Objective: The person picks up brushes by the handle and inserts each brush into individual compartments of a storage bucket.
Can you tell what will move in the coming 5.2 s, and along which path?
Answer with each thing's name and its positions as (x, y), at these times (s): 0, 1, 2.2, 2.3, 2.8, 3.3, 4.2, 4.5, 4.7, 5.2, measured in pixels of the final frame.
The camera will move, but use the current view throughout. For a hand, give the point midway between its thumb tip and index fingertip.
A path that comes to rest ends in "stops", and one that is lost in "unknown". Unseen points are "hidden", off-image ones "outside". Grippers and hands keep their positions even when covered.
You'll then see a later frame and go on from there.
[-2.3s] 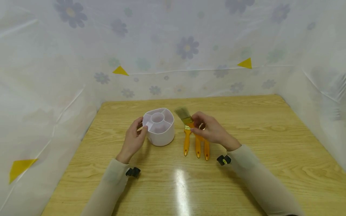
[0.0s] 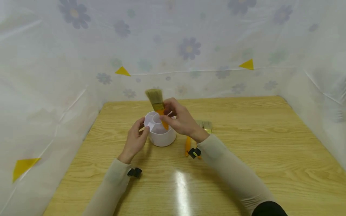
paintbrush with orange handle: (160, 111) (161, 121) (159, 126) (159, 126) (156, 129) stops
right hand: (161, 112) (162, 121) (162, 127) (162, 127) (161, 129) (163, 128) (174, 128) (179, 128) (181, 128) (188, 127)

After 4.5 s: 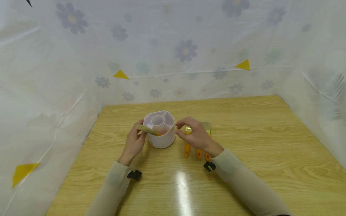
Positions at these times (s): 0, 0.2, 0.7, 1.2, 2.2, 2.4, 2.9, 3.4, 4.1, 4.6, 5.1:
paintbrush with orange handle: (154, 133) (154, 133) (154, 133) (154, 133) (151, 132) (151, 132) (149, 131) (147, 130) stops
left hand: (148, 124) (148, 124) (147, 126) (146, 126) (153, 129) (153, 132) (151, 129) stops
right hand: (177, 129) (180, 129) (186, 128) (187, 127) (193, 123) (193, 122) (194, 121) (195, 121) (201, 120) (204, 124) (205, 130)

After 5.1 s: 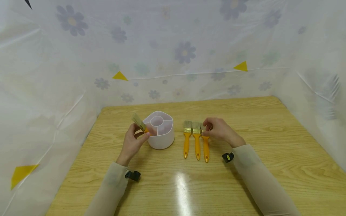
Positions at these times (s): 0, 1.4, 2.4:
right hand: (204, 131) (208, 145) (211, 137)

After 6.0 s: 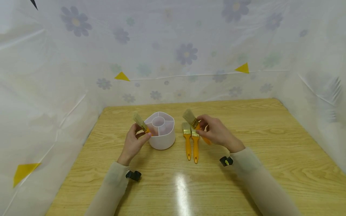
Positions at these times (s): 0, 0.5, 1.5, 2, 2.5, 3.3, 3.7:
paintbrush with orange handle: hidden (187, 125) (173, 117) (166, 114) (164, 116) (164, 124) (164, 126)

